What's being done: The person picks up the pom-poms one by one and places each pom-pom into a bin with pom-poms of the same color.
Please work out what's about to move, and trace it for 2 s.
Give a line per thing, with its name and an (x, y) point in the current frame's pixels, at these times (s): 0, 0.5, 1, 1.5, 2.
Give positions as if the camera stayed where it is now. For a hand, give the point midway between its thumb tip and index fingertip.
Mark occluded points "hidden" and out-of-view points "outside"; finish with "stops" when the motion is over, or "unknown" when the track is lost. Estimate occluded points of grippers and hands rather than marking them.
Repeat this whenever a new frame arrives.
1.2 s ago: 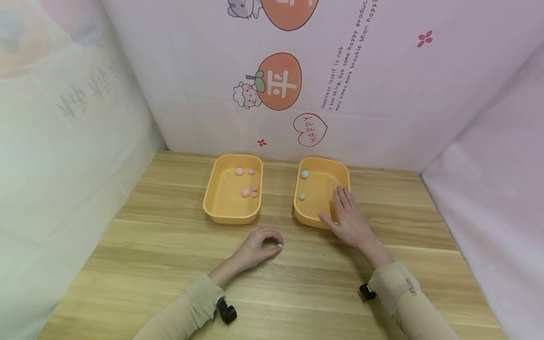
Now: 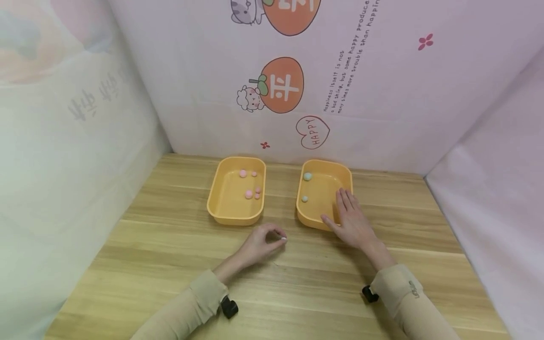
small pale green pom-pom: (284, 239) (296, 229) (309, 212) hidden hidden
left hand: (292, 241) (302, 231) (315, 214) (321, 196) (328, 196)

